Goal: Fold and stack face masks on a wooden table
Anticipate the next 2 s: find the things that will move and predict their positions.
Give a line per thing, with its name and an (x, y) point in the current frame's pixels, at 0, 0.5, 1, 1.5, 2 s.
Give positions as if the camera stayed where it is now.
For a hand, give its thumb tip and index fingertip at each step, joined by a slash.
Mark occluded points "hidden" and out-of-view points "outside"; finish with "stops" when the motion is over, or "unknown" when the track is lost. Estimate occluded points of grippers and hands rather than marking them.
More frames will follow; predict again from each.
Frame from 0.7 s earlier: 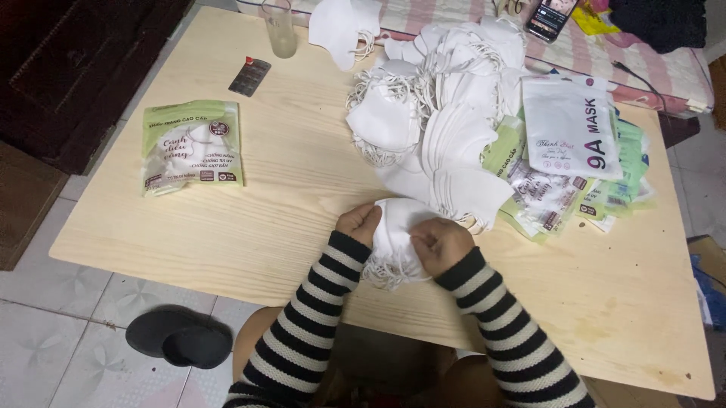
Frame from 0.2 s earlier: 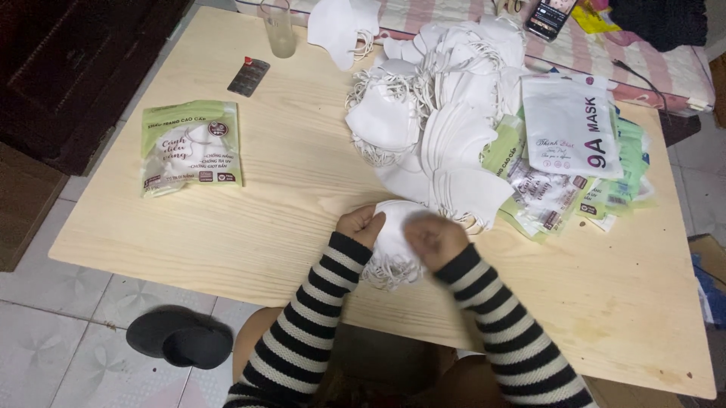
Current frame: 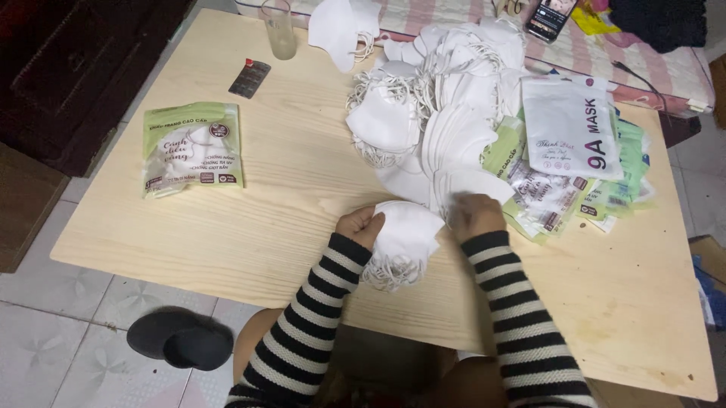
white face mask: (480, 189) (480, 191) (458, 208) (403, 232) (413, 238)
right hand: (450, 210)/(450, 202) (470, 206)/(471, 202) (453, 225)/(453, 218) (404, 247)/(405, 242) (468, 217)/(469, 200)

